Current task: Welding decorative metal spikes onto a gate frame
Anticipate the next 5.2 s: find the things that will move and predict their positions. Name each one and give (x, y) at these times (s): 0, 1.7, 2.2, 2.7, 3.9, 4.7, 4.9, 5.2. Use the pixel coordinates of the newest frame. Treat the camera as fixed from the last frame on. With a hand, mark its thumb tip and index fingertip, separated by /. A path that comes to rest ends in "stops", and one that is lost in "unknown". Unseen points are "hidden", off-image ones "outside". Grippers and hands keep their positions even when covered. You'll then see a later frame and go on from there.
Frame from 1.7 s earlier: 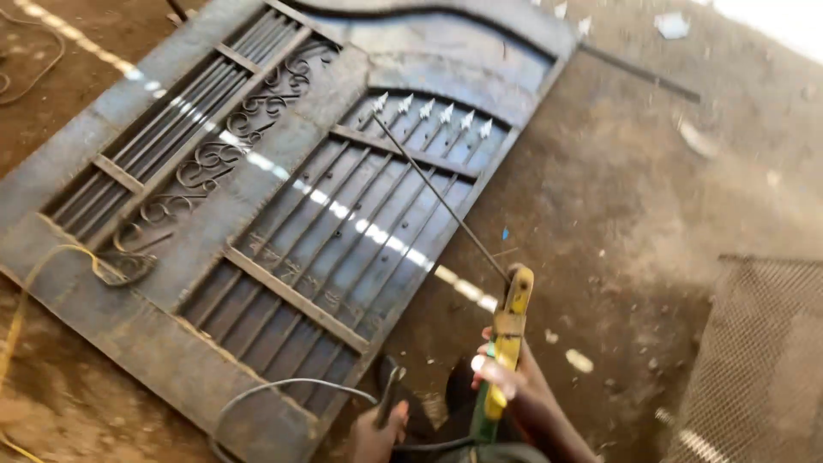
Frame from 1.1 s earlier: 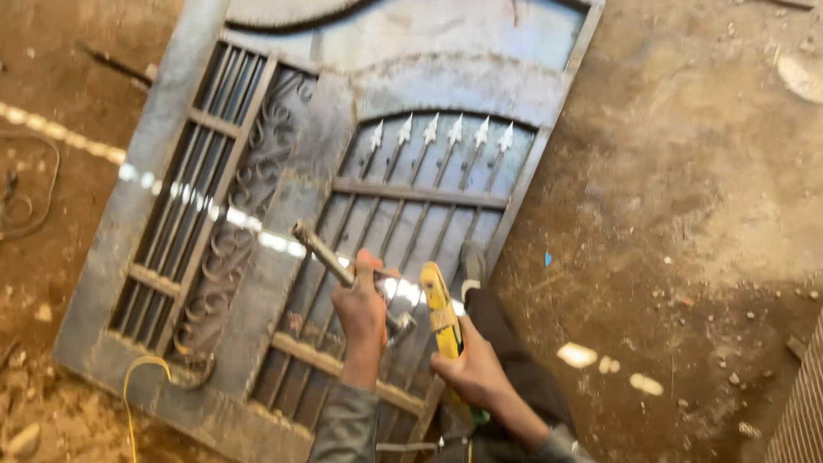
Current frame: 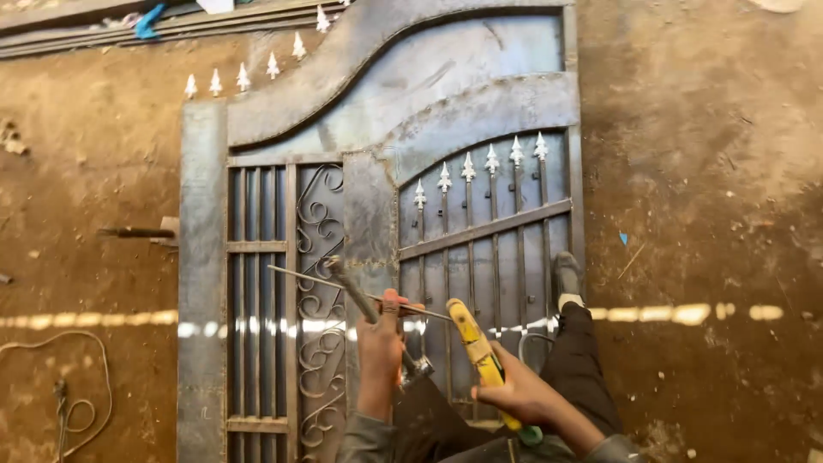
yellow and green welding electrode holder: (484, 361) (626, 209) (621, 205) (604, 215) stops
metal hammer with pipe handle: (373, 316) hidden hidden hidden (488, 231) (458, 253) (461, 250) (450, 264)
right hand: (478, 386)/(476, 351) (636, 226)/(644, 229) (612, 238)/(636, 236) (488, 254)/(483, 258) (478, 242)/(484, 251) (459, 257)/(458, 270) (461, 254)/(466, 269) (458, 270)/(465, 275)

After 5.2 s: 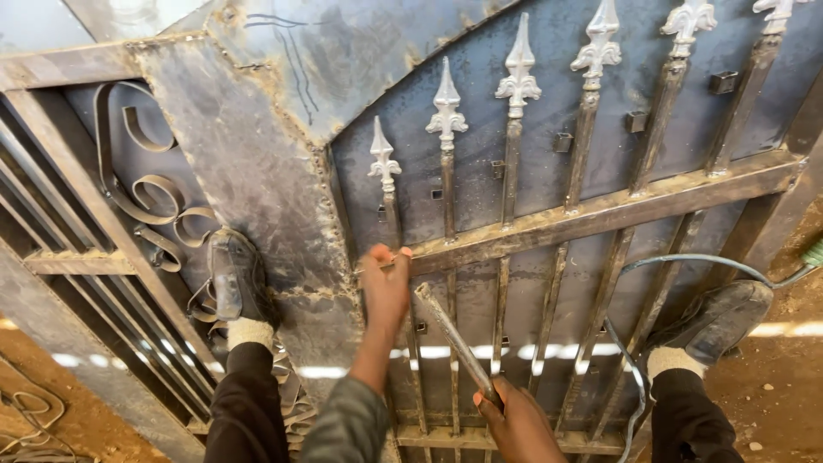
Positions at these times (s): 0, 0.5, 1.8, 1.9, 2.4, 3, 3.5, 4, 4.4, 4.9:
metal hammer with pipe handle: (458, 345) (345, 283) (289, 243) stops
left hand: (408, 251)/(395, 248) (329, 258)/(334, 270) (382, 223)/(365, 210) (371, 220)/(365, 209) (379, 212)/(378, 208) (378, 211)/(380, 207) (394, 226)/(377, 209) (406, 212)/(391, 218) (405, 209)/(387, 204) (400, 214)/(385, 213)
right hand: (475, 392)/(490, 407) (351, 343)/(350, 320) (370, 147)/(381, 144) (370, 149)/(382, 143) (373, 154)/(384, 144) (364, 160)/(373, 149) (361, 160)/(372, 149) (356, 162)/(366, 151) (357, 160)/(367, 150) (373, 138)/(366, 150)

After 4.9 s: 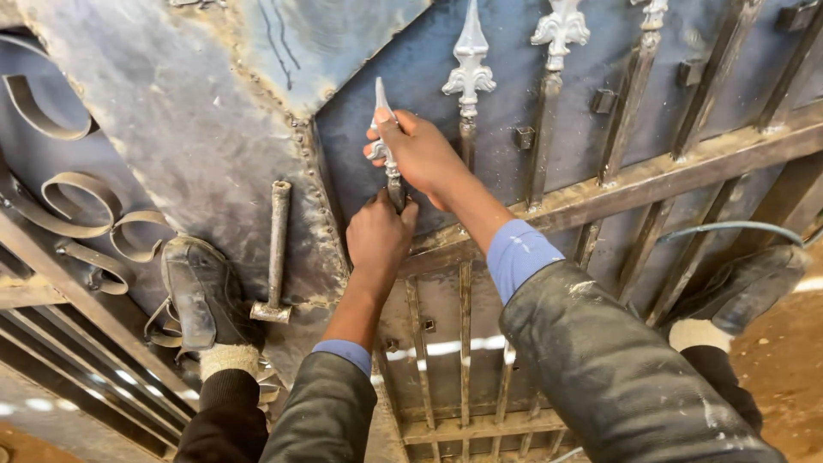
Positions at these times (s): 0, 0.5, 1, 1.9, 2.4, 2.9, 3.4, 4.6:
left hand: (411, 205)/(390, 205) (410, 204)/(392, 209) (412, 202)/(390, 211) (414, 203)/(387, 211) (414, 198)/(390, 212) (415, 198)/(395, 216) (413, 208)/(388, 212) (461, 163)/(464, 173)
right hand: (379, 112)/(369, 129) (380, 114)/(367, 133) (380, 113)/(368, 133) (380, 119)/(369, 139) (379, 121)/(368, 139) (381, 122)/(369, 143) (519, 175)/(504, 174) (467, 48)/(468, 77)

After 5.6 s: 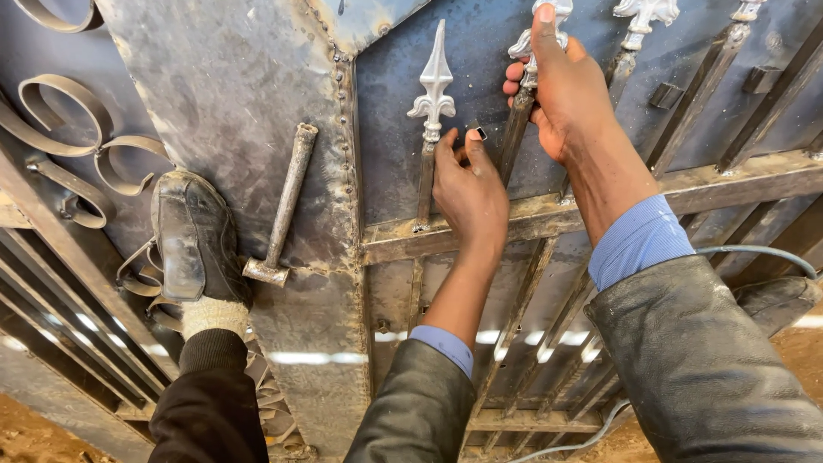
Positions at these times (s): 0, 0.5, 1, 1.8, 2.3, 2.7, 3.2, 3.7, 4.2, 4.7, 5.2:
small square metal tube spacer: (478, 134) (495, 145) (488, 149) (497, 137) (496, 145) (499, 135) (498, 134) (499, 131) hidden hidden hidden
left hand: (471, 138)/(456, 132) (485, 160)/(495, 141) (475, 173)/(481, 168) (488, 149)/(492, 140) (488, 160)/(491, 152) (492, 149)/(497, 138) (491, 150)/(490, 138) (515, 155)/(497, 137) (508, 143)/(485, 141) (510, 144)/(487, 143) (515, 157)/(490, 155)
right hand: (547, 8)/(531, 49) (547, 11)/(530, 48) (544, 8)/(530, 48) (543, 10)/(529, 48) (542, 16)/(531, 51) (543, 20)/(531, 48) (543, 13)/(530, 49) (572, 38)/(552, 61) (505, 179)/(523, 137) (496, 180)/(511, 139) (506, 183)/(523, 133)

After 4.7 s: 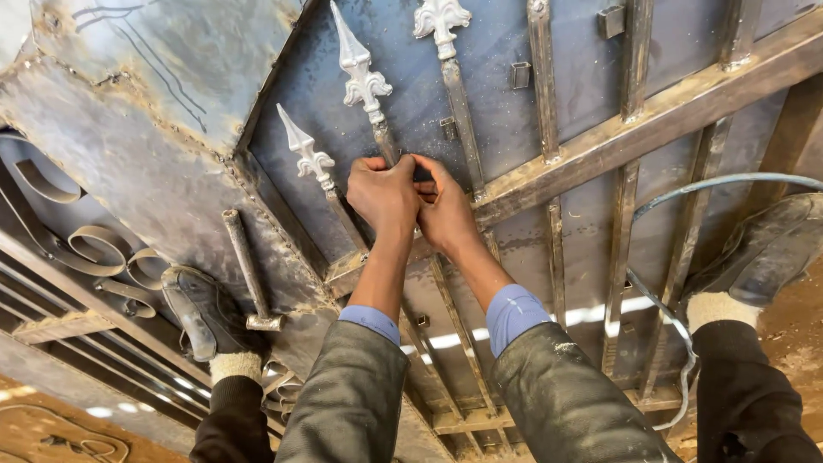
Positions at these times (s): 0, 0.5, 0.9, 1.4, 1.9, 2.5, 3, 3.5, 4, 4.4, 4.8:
left hand: (405, 161)/(387, 166) (413, 171)/(392, 175) (411, 168)/(391, 172) (415, 165)/(396, 176) (414, 170)/(396, 174) (419, 172)/(396, 173) (409, 160)/(396, 173) (408, 159)/(395, 172) (411, 164)/(393, 177) (407, 155)/(392, 165) (413, 157)/(381, 162)
right hand: (409, 194)/(411, 154) (406, 198)/(404, 150) (408, 200)/(405, 156) (404, 198)/(404, 154) (407, 200)/(405, 154) (415, 201)/(415, 154) (406, 205)/(411, 178) (411, 208)/(411, 180) (413, 210)/(409, 182) (412, 208)/(410, 173) (451, 180)/(453, 157)

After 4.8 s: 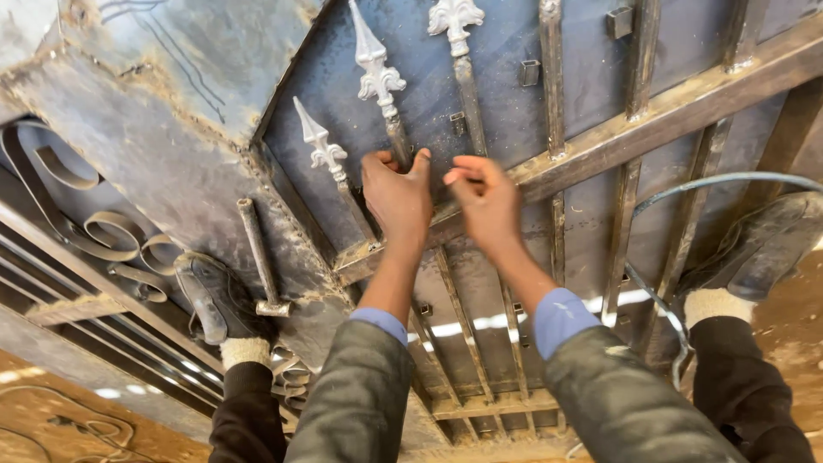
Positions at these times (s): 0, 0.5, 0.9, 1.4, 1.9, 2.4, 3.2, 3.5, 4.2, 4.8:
left hand: (422, 158)/(391, 162) (446, 148)/(441, 133) (447, 143)/(446, 124) (456, 137)/(461, 124) (456, 147)/(463, 128) (456, 138)/(462, 114) (455, 144)/(461, 133) (491, 101)/(458, 121) (482, 110)/(463, 125) (485, 109)/(457, 123)
right hand: (457, 180)/(460, 158) (434, 37)/(448, 62) (444, 36)/(445, 62) (458, 50)/(447, 59) (456, 43)/(446, 60) (450, 40)/(446, 62) (511, 107)/(505, 96) (464, 165)/(489, 131) (479, 143)/(484, 134) (472, 150)/(488, 128)

